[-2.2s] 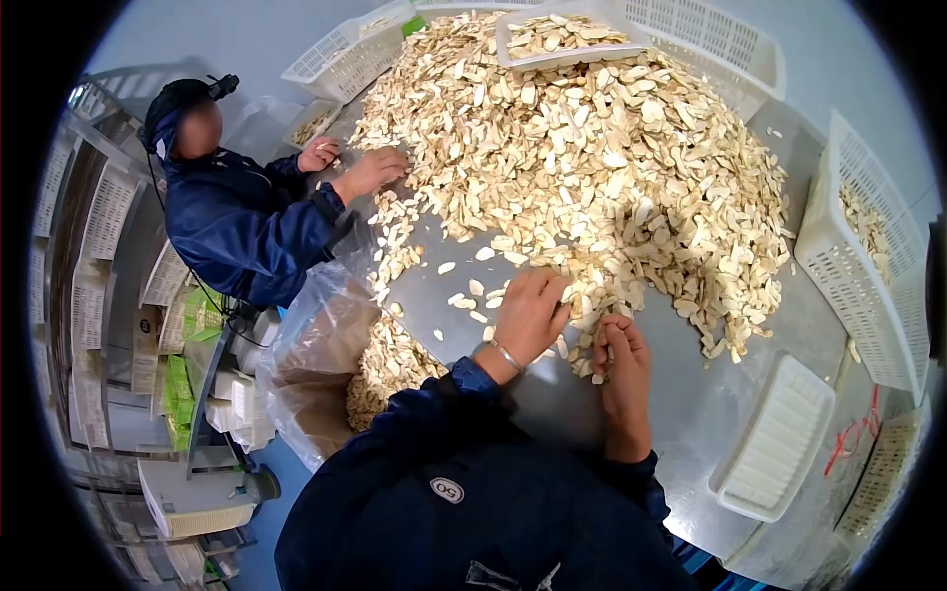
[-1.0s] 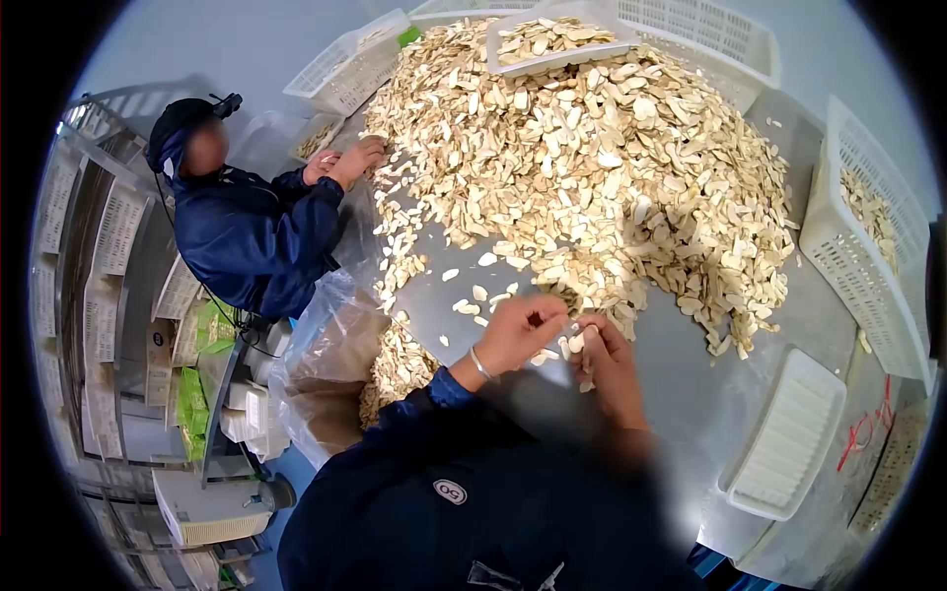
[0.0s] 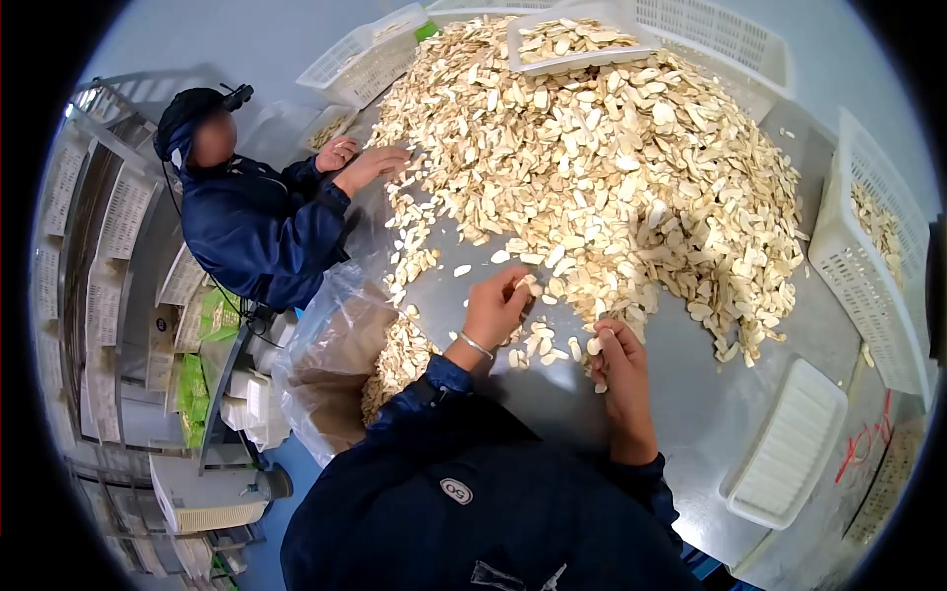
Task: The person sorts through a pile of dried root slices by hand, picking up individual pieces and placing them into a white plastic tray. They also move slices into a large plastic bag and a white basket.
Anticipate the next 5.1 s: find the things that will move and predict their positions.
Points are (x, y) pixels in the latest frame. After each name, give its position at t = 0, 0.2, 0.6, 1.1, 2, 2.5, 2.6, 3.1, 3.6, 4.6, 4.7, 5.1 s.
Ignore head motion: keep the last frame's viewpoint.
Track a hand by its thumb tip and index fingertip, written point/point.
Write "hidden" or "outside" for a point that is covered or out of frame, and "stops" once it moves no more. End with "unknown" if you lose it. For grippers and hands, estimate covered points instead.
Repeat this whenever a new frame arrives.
handful of dried root slices: (596, 362) (595, 362) (598, 368) (591, 365) (587, 367) (588, 370) (588, 370) (584, 363) (725, 353) (784, 441) stops
handful of dried root slices: hidden hidden hidden hidden hidden hidden hidden hidden hidden (538, 303) (549, 318) (568, 333)
narrow dried root slice: hidden hidden hidden hidden hidden hidden hidden hidden hidden (518, 296) (531, 308) (525, 318)
left hand: (526, 284)/(527, 279) (520, 287)/(516, 284) (560, 267)/(558, 254) (564, 249)/(574, 234) (555, 274)/(554, 262) (532, 277)/(539, 266) (530, 278)/(535, 267) (562, 341)/(569, 332) (510, 272)/(506, 257) (525, 306)/(528, 298) (537, 318)/(541, 307) (529, 333)/(539, 313)
right hand: (602, 332)/(594, 329) (603, 332)/(595, 329) (606, 331)/(595, 334) (595, 336)/(583, 336) (590, 336)/(577, 333) (589, 337)/(578, 331) (589, 336)/(578, 331) (584, 334)/(577, 334) (724, 355)/(735, 342) (560, 334)/(563, 317) (562, 333)/(565, 315) (578, 328)/(576, 320)

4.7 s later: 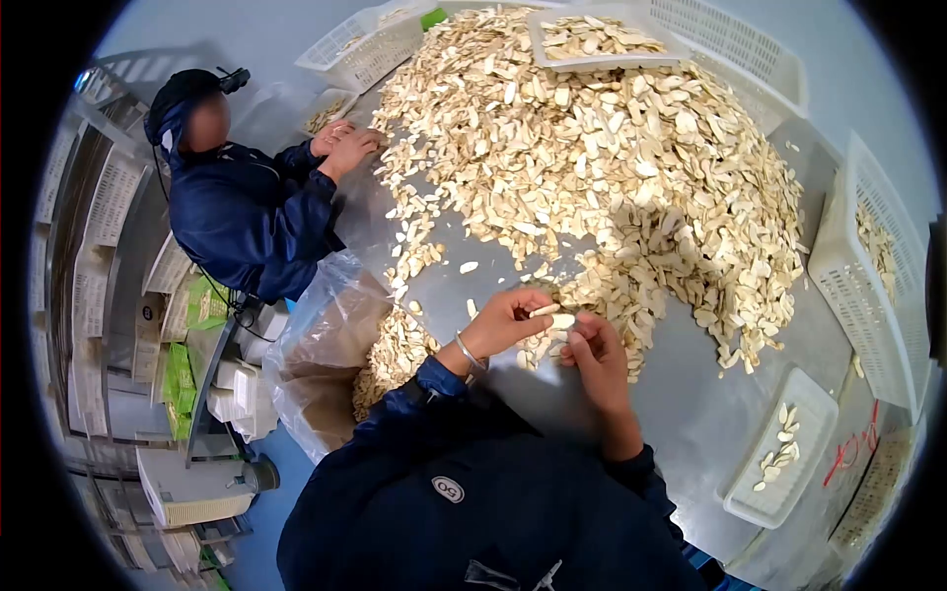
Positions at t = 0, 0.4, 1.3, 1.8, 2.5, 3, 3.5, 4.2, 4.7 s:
handful of dried root slices: (562, 321) (581, 337) (570, 345) (567, 343) (616, 354) (602, 353) (606, 354) (617, 362) (627, 358)
narrow dried root slice: (545, 310) (537, 320) (521, 305) hidden hidden hidden hidden hidden hidden
left hand: (550, 321)/(554, 310) (541, 336)/(552, 315) (529, 312)/(531, 301) (559, 334)/(565, 323) (569, 324)/(576, 314) (575, 310)/(583, 303) (502, 301)/(504, 300) (569, 311)/(572, 298) (593, 297)/(607, 283)
right hand: (575, 337)/(578, 318) (592, 333)/(589, 324) (578, 342)/(565, 336) (575, 345)/(566, 336) (628, 330)/(626, 332) (621, 324)/(602, 324) (620, 329)/(601, 330) (626, 334)/(619, 327) (635, 331)/(629, 329)

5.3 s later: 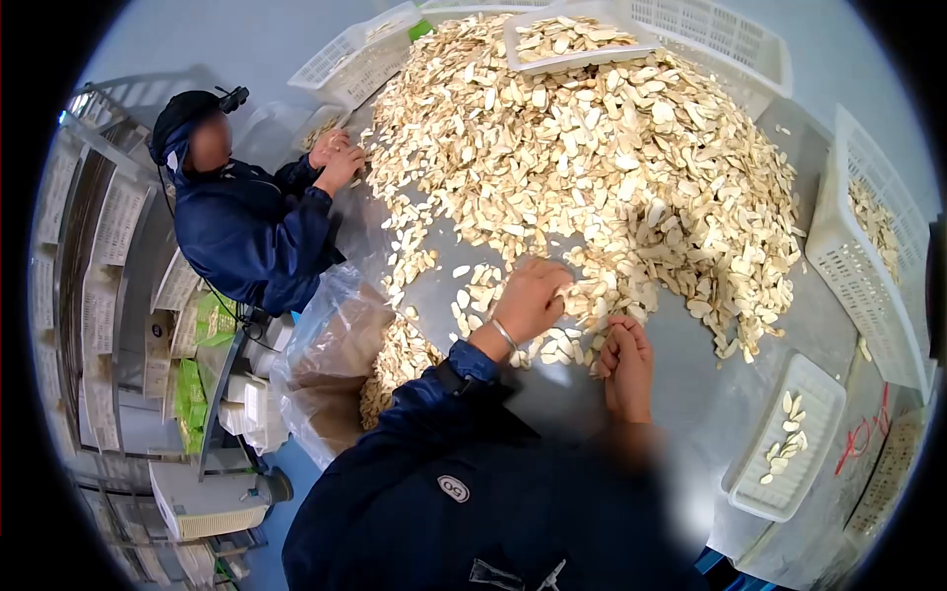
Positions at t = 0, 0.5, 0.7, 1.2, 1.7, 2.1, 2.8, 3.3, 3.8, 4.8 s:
left hand: (558, 291)/(565, 285) (524, 287)/(527, 283) (542, 293)/(545, 282) (524, 288)/(527, 277) (573, 318)/(581, 296) (542, 307)/(548, 299) (538, 301)/(546, 296) (582, 286)/(589, 273) (540, 294)/(547, 282) (595, 325)/(596, 306)

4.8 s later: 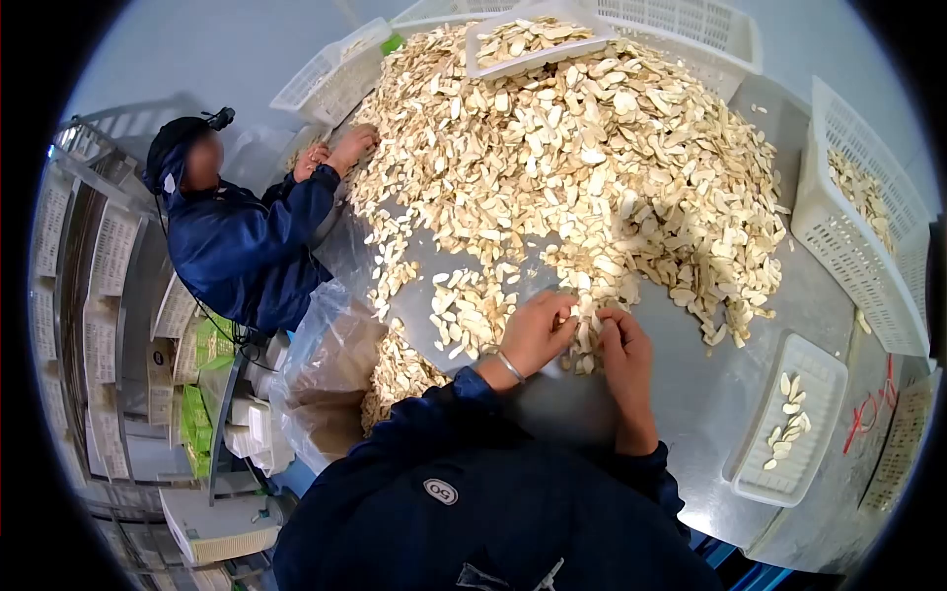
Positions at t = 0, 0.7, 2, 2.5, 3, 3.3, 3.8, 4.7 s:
handful of dried root slices: (602, 337) (592, 332) (631, 337) (621, 335) (615, 327) (646, 340) (625, 336) (595, 350)
left hand: (573, 322)/(572, 303) (581, 338)/(586, 331) (588, 286)/(587, 270) (588, 297)/(593, 287) (585, 299)/(589, 295) (592, 335)/(597, 319) (554, 324)/(557, 316) (554, 331)/(559, 327)
right hand: (610, 322)/(600, 317) (594, 327)/(589, 327) (641, 312)/(632, 300) (632, 310)/(618, 303) (621, 319)/(616, 314) (658, 309)/(650, 307) (613, 324)/(609, 317) (588, 347)/(591, 336)

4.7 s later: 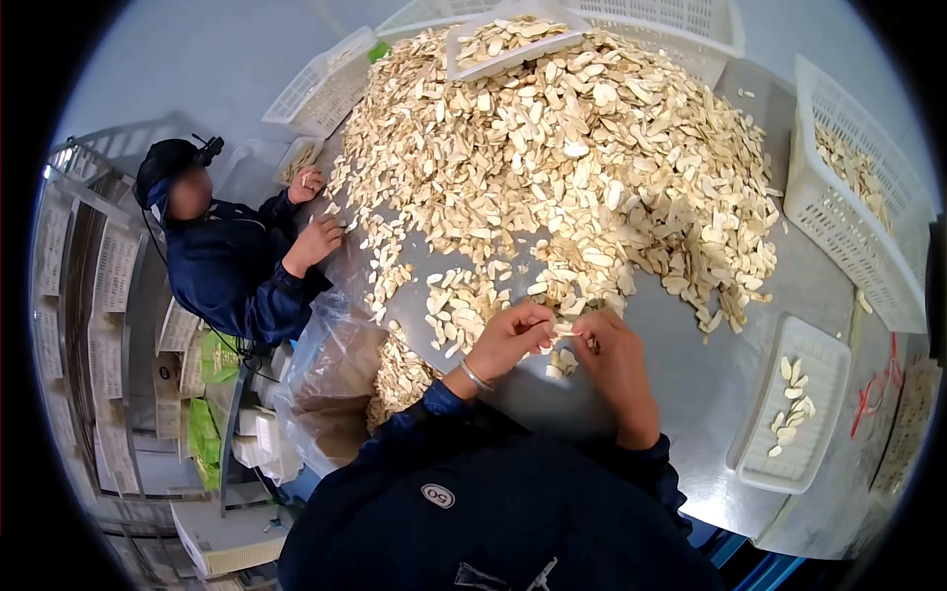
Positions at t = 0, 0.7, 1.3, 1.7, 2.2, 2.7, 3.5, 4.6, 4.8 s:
handful of dried root slices: (587, 341) (642, 334) (628, 332) (627, 329) (614, 329) stops
left hand: (545, 324)/(551, 320) (577, 331)/(577, 316) (569, 325)/(575, 320) (496, 79)/(493, 67) (527, 332)/(533, 326) (544, 315)/(551, 305) (547, 313)/(545, 297) (519, 287)/(528, 275) (536, 299)/(543, 294)
right hand: (580, 338)/(582, 328) (649, 298)/(640, 297) (633, 302)/(625, 299) (633, 301)/(626, 301) (619, 306)/(611, 303) (610, 307)/(604, 305) (621, 302)/(613, 297) stops

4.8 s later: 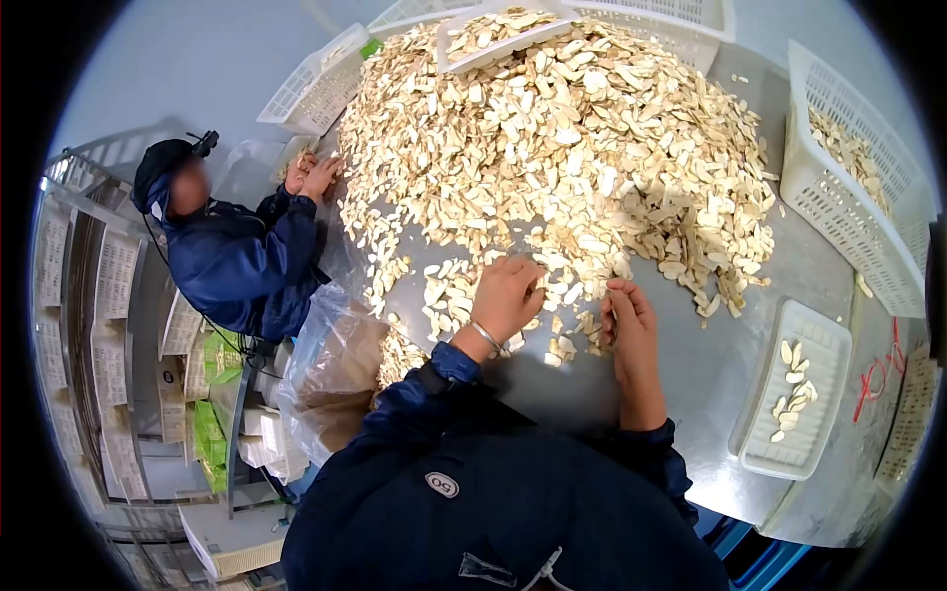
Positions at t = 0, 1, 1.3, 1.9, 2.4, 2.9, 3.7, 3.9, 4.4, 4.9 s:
handful of dried root slices: (613, 316) (632, 310) (623, 313) (632, 315) (643, 312) (638, 310) (648, 311) (649, 312) (644, 312) (642, 314)
left hand: (532, 286)/(539, 281) (548, 261)/(557, 246) (512, 259)/(517, 253) (552, 286)/(555, 277) (589, 289)/(603, 279) (558, 301)/(557, 296) (590, 307)/(601, 301) (608, 324)/(618, 320) (600, 280)/(597, 276) (537, 159)/(541, 153)
right hand: (615, 291)/(608, 285) (640, 286)/(635, 279) (631, 287)/(625, 280) (639, 286)/(633, 280) (654, 286)/(649, 280) (648, 284)/(640, 280) (657, 285)/(651, 279) (659, 284)/(653, 280) (653, 286)/(650, 280) (651, 288)/(646, 282)

